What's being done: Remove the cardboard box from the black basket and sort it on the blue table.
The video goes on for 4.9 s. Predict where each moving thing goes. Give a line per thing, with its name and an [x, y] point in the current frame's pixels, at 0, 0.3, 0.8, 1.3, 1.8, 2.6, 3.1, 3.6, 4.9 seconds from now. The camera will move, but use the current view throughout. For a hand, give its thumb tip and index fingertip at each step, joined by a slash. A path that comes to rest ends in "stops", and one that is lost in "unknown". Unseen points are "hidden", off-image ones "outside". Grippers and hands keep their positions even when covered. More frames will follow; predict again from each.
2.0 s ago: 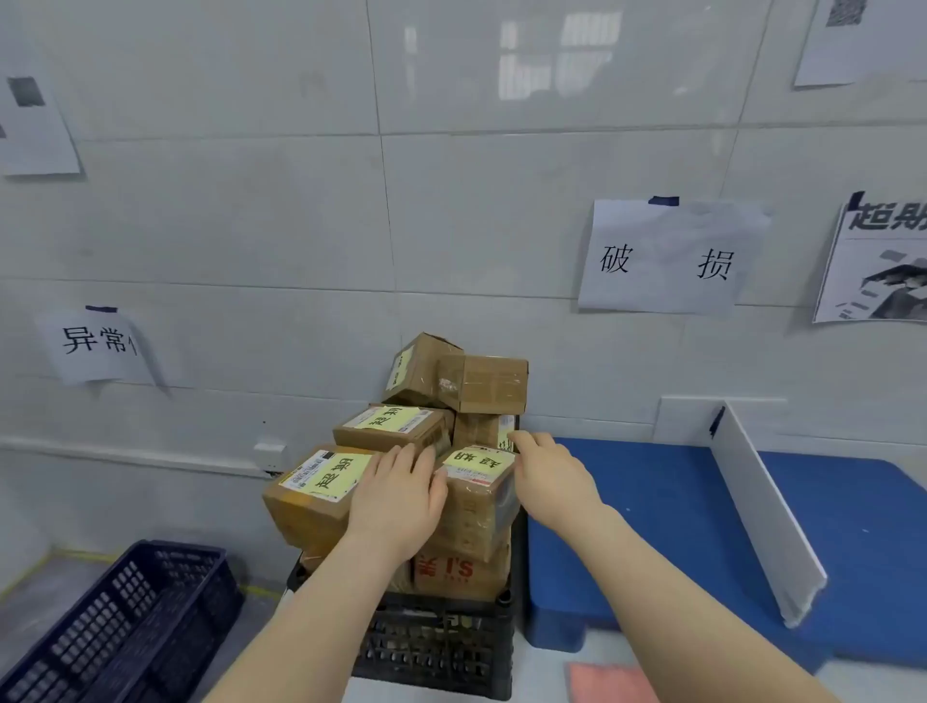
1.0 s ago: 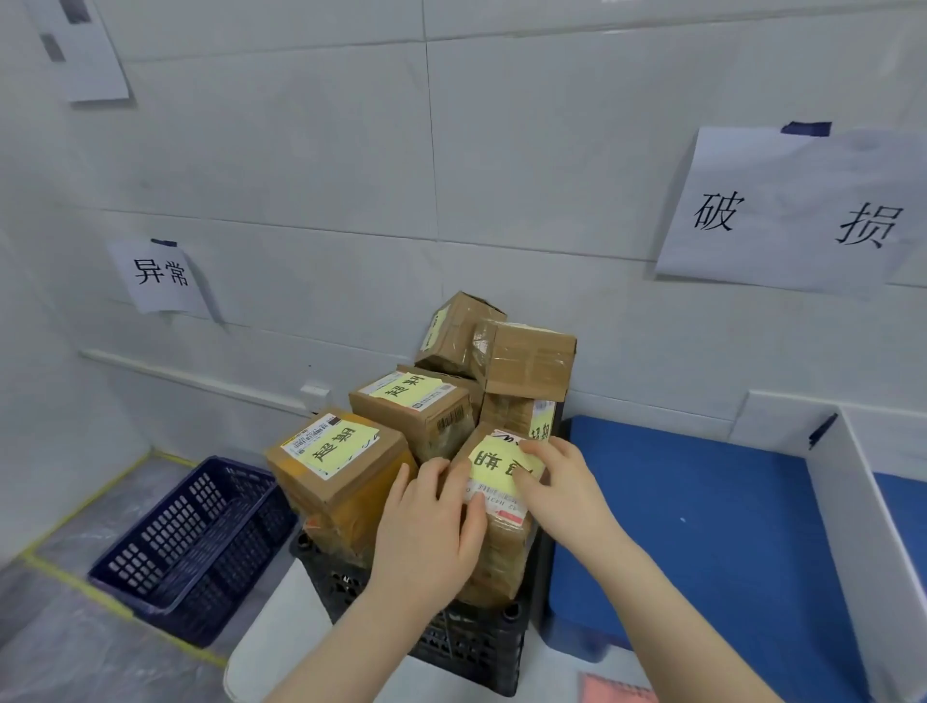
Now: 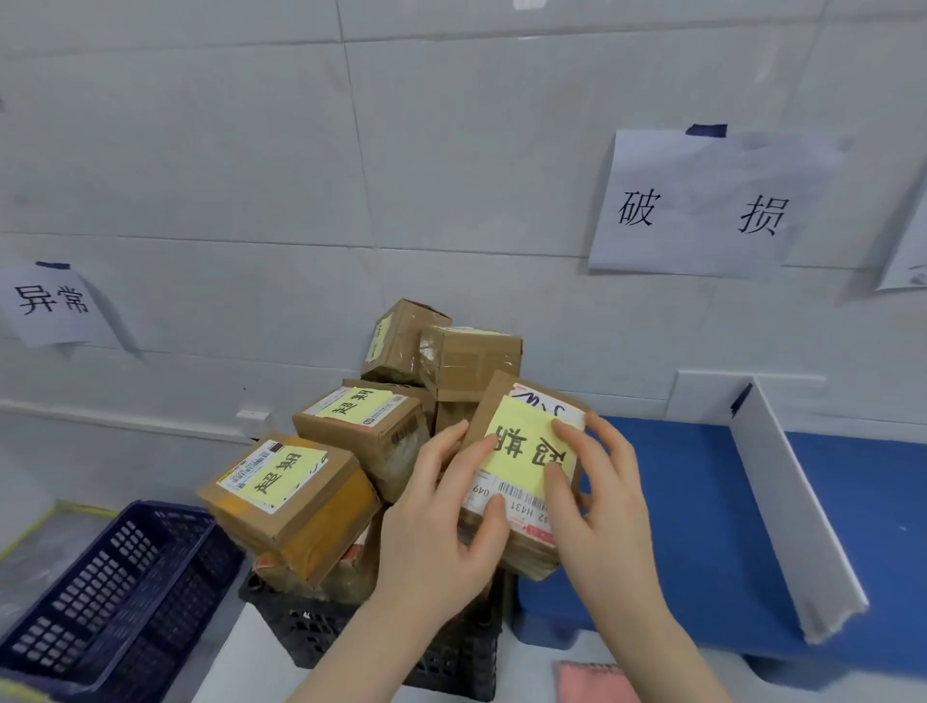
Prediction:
small cardboard box with yellow note and blue scribble: [521, 467] [618, 473] [767, 530] outside outside outside outside outside [855, 487]
left hand: [499, 494]/[495, 435] [578, 494]/[589, 434] [720, 501]/[753, 458] outside outside outside outside outside [850, 480]/[846, 450]
right hand: [551, 465]/[548, 430] [641, 469]/[679, 413] [809, 509]/[839, 506] outside outside outside outside outside [885, 491]/[859, 460]

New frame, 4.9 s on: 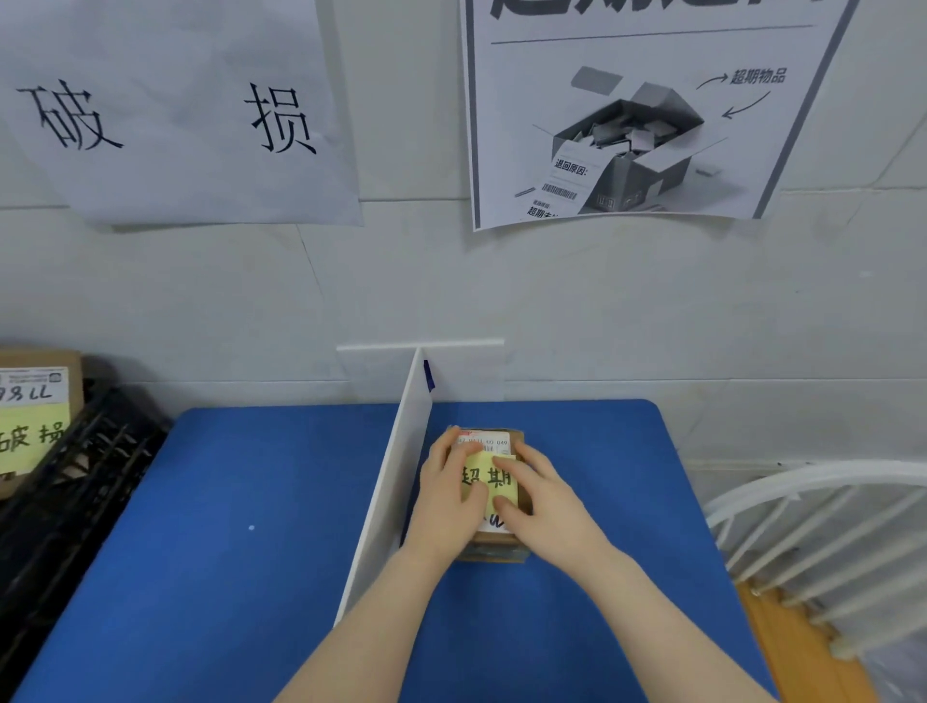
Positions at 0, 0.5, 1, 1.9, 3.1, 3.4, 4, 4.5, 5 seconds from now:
small cardboard box with yellow note and blue scribble: [488, 490] [471, 435] [469, 419] [460, 419] stops
cardboard box with yellow note and blue-marked label: outside outside outside outside outside outside outside [230, 517] [560, 496]
left hand: [472, 486]/[483, 444] [452, 426]/[456, 397] [456, 421]/[445, 394] outside outside outside outside [6, 681]/[71, 528] [530, 572]/[530, 473]
right hand: [498, 500]/[492, 457] [480, 441]/[478, 403] [481, 420]/[478, 390] outside outside outside outside [129, 663]/[121, 580] [602, 572]/[586, 510]

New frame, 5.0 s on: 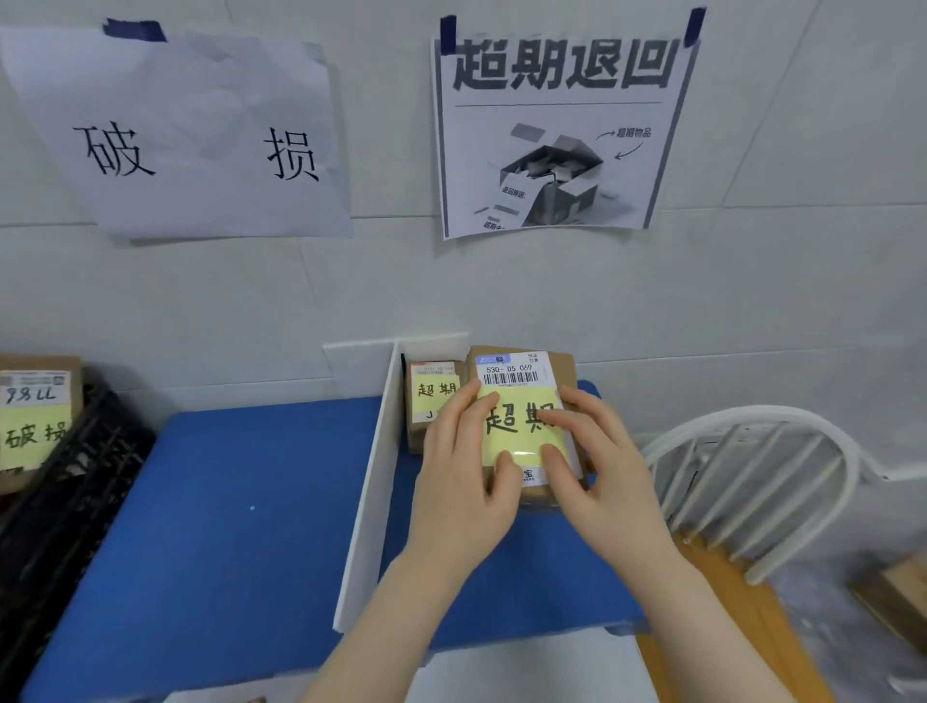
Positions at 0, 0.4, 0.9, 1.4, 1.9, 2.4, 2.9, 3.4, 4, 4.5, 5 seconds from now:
cardboard box with yellow note and blue-marked label: [521, 422] [535, 419] [530, 410] [510, 406] [504, 394] stops
left hand: [505, 451]/[500, 394] [521, 443]/[518, 395] [519, 427]/[516, 395] [503, 417]/[496, 408] [487, 403]/[483, 383] [381, 440]/[368, 413] outside outside outside outside outside
right hand: [551, 447]/[539, 413] [560, 439]/[550, 409] [551, 421]/[541, 400] [524, 415]/[515, 400] [517, 396]/[508, 378] [434, 409]/[409, 385] [145, 561]/[103, 534] outside outside outside outside

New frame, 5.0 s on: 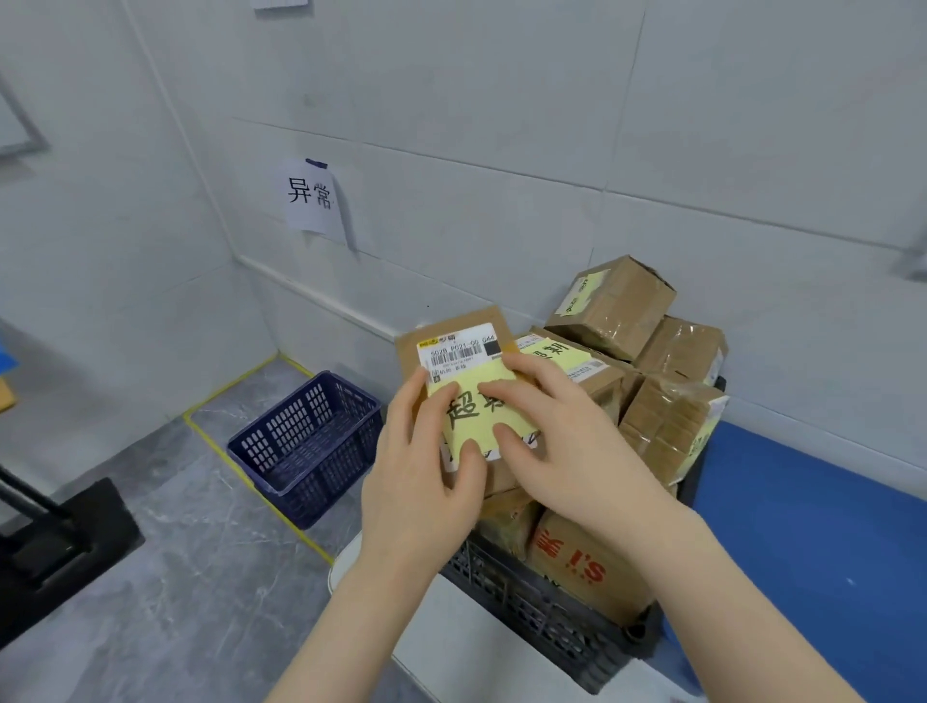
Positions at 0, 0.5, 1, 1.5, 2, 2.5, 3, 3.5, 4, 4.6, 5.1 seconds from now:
cardboard box with orange tape and yellow note: [469, 401] outside outside outside outside outside outside outside outside stops
left hand: [473, 441]/[461, 380] outside unknown
right hand: [497, 425]/[479, 383] outside unknown

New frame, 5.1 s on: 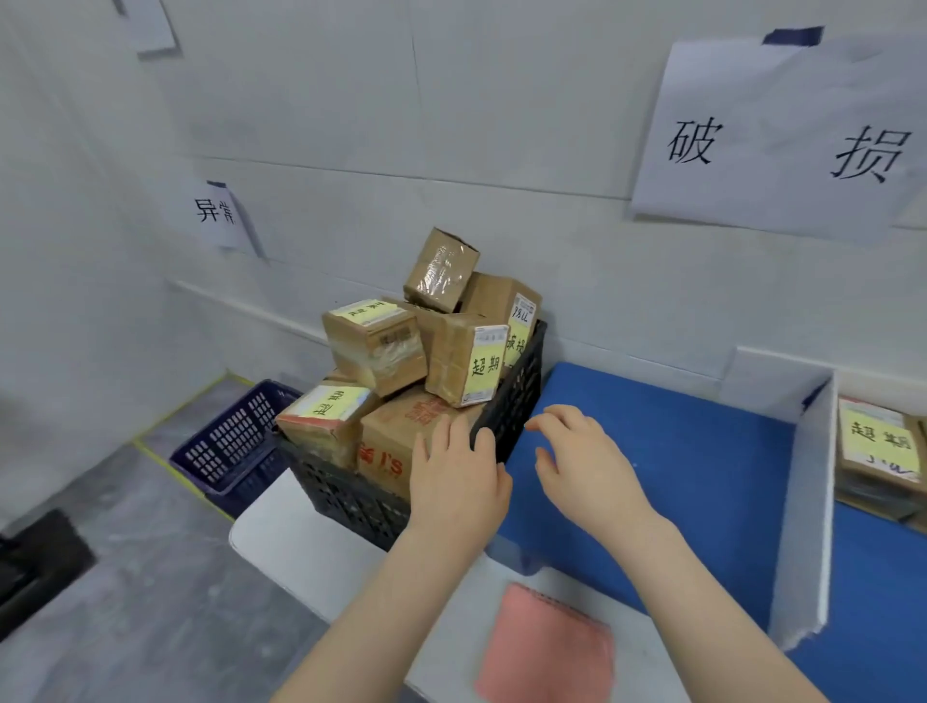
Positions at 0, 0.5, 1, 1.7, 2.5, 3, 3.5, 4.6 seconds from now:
clear-taped cardboard box with yellow note and red-edged label: [375, 344] [375, 344] [377, 338] [370, 355] [422, 323] [829, 512] outside [899, 575]
left hand: [498, 458]/[483, 432] [429, 418]/[415, 383] [362, 324]/[357, 317] [341, 329]/[343, 310] [387, 336]/[393, 281] [855, 593]/[869, 479] outside outside
right hand: [541, 442]/[527, 417] [471, 407]/[454, 390] [390, 306]/[378, 297] [360, 326]/[349, 315] [421, 341]/[411, 298] [914, 614]/[924, 532] outside outside

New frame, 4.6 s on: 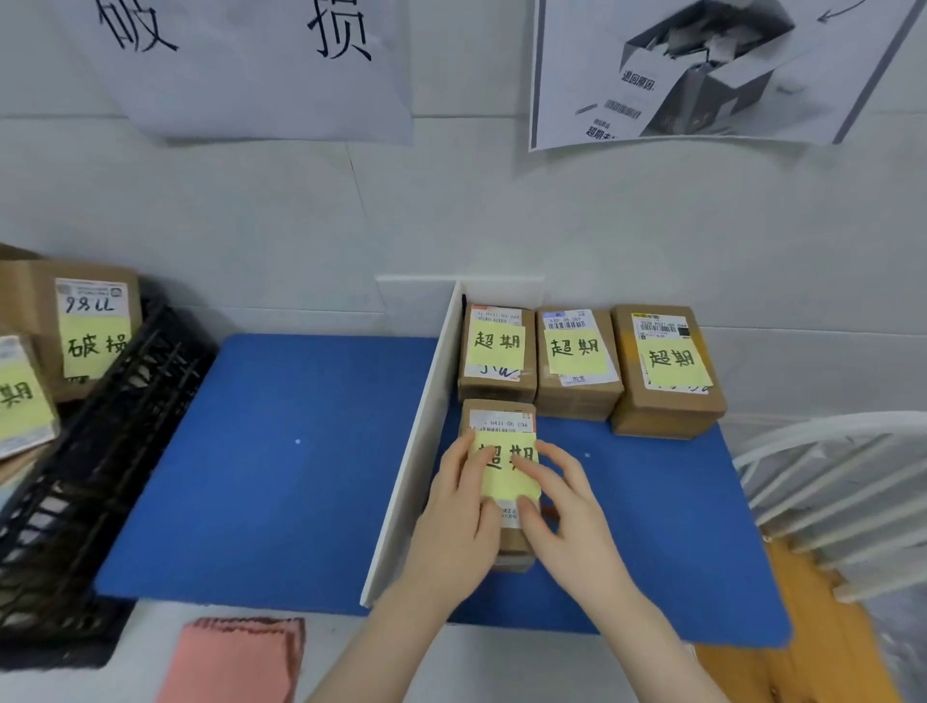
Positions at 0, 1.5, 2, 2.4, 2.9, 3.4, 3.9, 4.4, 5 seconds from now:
clear-taped cardboard box with yellow note and red-edged label: [501, 478] [481, 437] stops
small tape-wrapped cardboard box with yellow note: [22, 396] [22, 396] [22, 396] [22, 396] outside outside outside [49, 510] [465, 639]
left hand: [488, 491]/[497, 441] outside outside outside outside outside outside outside outside/[425, 609]
right hand: [520, 500]/[510, 457] outside outside [36, 439]/[34, 413] outside outside outside outside outside/[471, 638]

